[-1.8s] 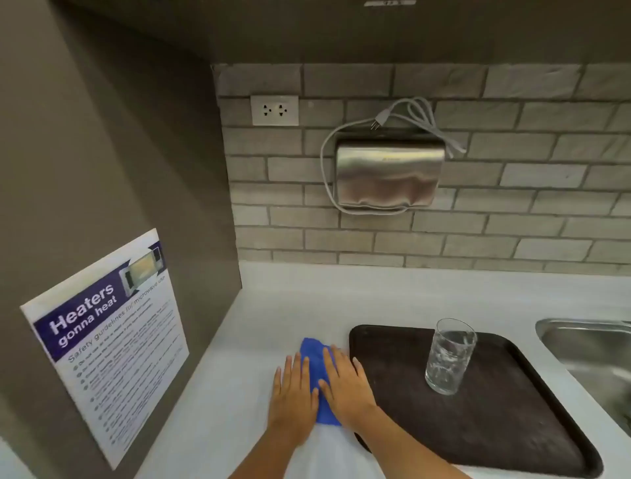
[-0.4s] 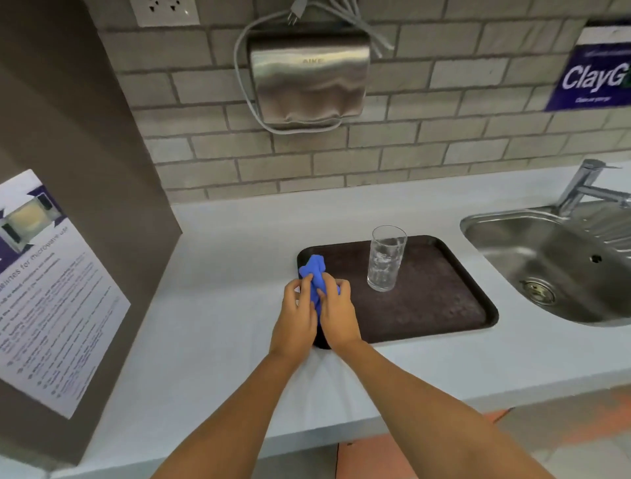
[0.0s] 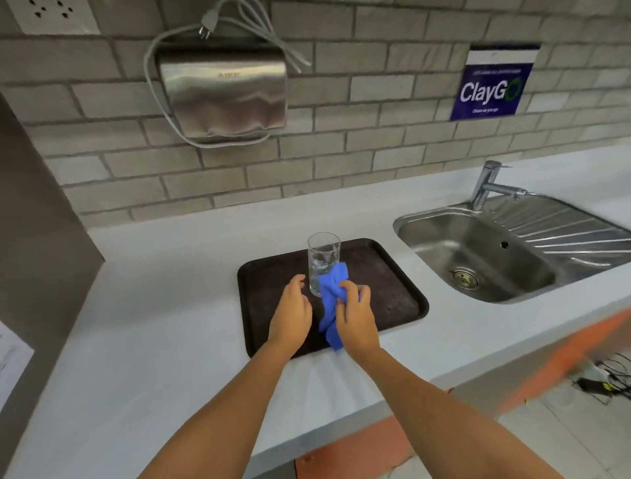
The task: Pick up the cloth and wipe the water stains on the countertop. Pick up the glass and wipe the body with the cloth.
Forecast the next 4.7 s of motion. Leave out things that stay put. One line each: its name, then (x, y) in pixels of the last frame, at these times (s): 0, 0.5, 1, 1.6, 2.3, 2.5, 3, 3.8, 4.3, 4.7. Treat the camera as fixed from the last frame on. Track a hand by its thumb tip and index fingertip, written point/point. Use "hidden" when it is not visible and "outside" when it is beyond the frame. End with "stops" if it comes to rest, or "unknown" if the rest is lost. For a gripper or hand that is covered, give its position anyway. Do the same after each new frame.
blue cloth: (333, 301) (350, 279) (333, 265) (325, 253) (328, 244) (333, 242) (329, 248) (325, 243) (337, 250) (338, 247)
clear drinking glass: (323, 264) (323, 263) (314, 263) (306, 255) (309, 246) (311, 246) (308, 253) (306, 246) (317, 253) (317, 253)
left hand: (303, 298)/(301, 277) (332, 274)/(311, 253) (324, 254)/(315, 251) (312, 236)/(317, 240) (304, 222)/(321, 231) (303, 222)/(318, 230) (309, 222)/(318, 230) (296, 214)/(320, 229) (310, 219)/(305, 235) (318, 223)/(323, 237)
right hand: (340, 300)/(336, 286) (349, 277)/(352, 264) (321, 254)/(322, 232) (313, 239)/(313, 216) (321, 228)/(319, 214) (328, 218)/(323, 209) (318, 233)/(319, 215) (316, 229)/(309, 213) (339, 222)/(334, 212) (330, 227)/(332, 210)

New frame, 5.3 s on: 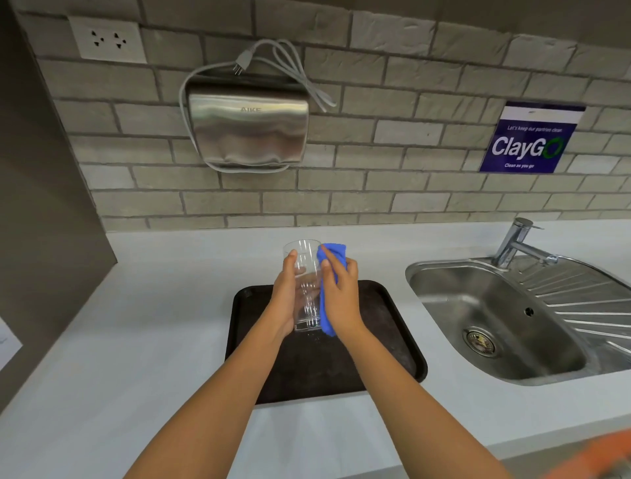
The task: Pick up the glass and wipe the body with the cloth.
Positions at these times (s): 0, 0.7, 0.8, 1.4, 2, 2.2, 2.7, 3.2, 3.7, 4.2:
blue cloth: (330, 286) (302, 295) (303, 290) (299, 313) (313, 289) (305, 283) (314, 289) (310, 301) (305, 284) (314, 284)
clear drinking glass: (306, 285) (284, 293) (284, 296) (286, 290) (292, 287) (285, 282) (292, 288) (294, 290) (287, 298) (301, 301)
left hand: (298, 253)/(317, 268) (279, 258)/(301, 274) (276, 263)/(298, 280) (289, 262)/(265, 261) (294, 262)/(299, 269) (288, 256)/(299, 266) (291, 259)/(303, 271) (284, 261)/(274, 256) (283, 265)/(299, 269) (290, 267)/(307, 273)
right hand: (326, 260)/(322, 245) (289, 281)/(281, 265) (294, 271)/(289, 257) (298, 277)/(287, 282) (310, 261)/(303, 267) (296, 269)/(291, 258) (311, 262)/(299, 265) (313, 273)/(306, 266) (299, 266)/(296, 249) (317, 256)/(309, 247)

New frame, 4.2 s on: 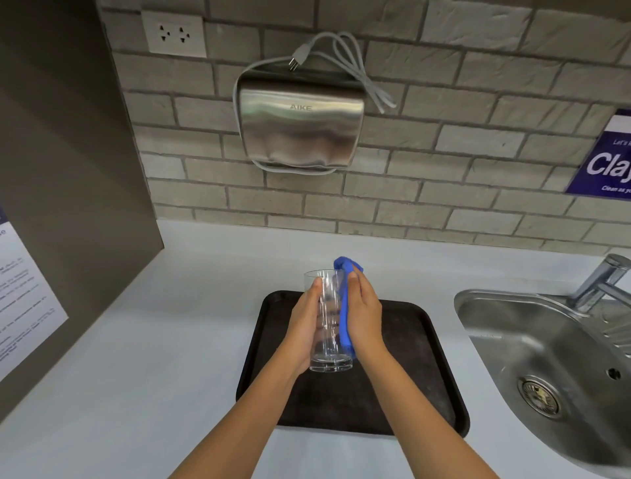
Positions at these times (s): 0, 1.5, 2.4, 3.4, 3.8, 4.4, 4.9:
blue cloth: (345, 305) (336, 298) (333, 318) (340, 298) (332, 300) (335, 288) (337, 317)
clear drinking glass: (328, 321) (319, 312) (322, 278) (319, 291) (314, 296) (315, 293) (319, 289)
left hand: (322, 281)/(340, 290) (310, 275)/(332, 286) (303, 247)/(307, 249) (317, 272)/(330, 274) (313, 268)/(318, 270) (308, 261)/(331, 269) (300, 257)/(310, 264)
right hand: (353, 274)/(345, 262) (339, 268)/(332, 265) (344, 280)/(327, 278) (343, 273)/(337, 261) (328, 283)/(333, 258) (333, 269)/(330, 250) (343, 278)/(332, 273)

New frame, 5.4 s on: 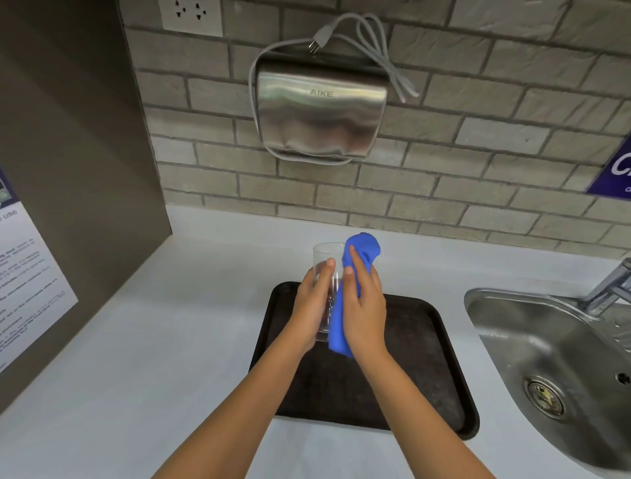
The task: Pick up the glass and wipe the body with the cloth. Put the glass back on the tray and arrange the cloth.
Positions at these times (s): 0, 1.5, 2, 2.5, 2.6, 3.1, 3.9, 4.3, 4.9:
blue cloth: (351, 291) (357, 288) (347, 300) (351, 283) (349, 287) (356, 288) (370, 366) (372, 380) (354, 386)
clear drinking glass: (329, 292) (335, 295) (334, 287) (330, 291) (331, 294) (337, 297) (346, 313) (349, 315) (356, 313)
left hand: (335, 260)/(341, 263) (334, 267)/(348, 268) (321, 256)/(339, 259) (337, 260)/(350, 263) (335, 263)/(343, 269) (342, 263)/(354, 271) (364, 314)/(346, 288) (367, 322)/(347, 288) (367, 318)/(340, 282)
right hand: (349, 268)/(349, 246) (353, 263)/(352, 240) (344, 277)/(353, 249) (346, 254)/(349, 231) (341, 261)/(347, 235) (362, 254)/(354, 245) (367, 326)/(366, 319) (366, 338)/(369, 327) (349, 341)/(349, 331)

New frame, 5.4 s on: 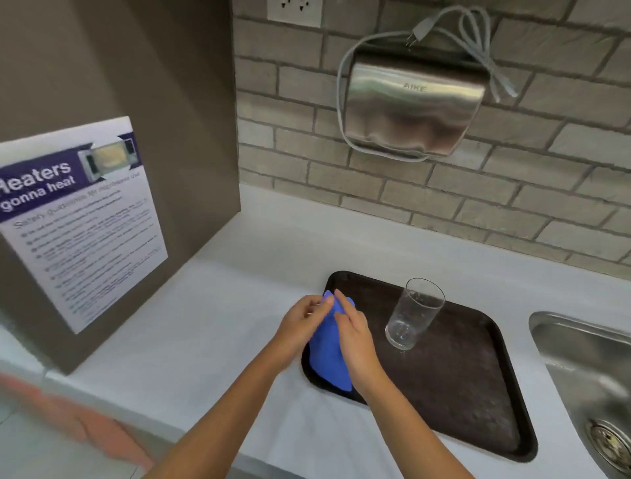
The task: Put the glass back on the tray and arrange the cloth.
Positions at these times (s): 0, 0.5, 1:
blue cloth: (330, 344) (270, 329) (278, 318)
left hand: (329, 299)/(332, 305) (268, 300)/(265, 295) (268, 295)/(277, 283)
right hand: (340, 310)/(333, 288) (290, 315)/(279, 295) (284, 316)/(289, 295)

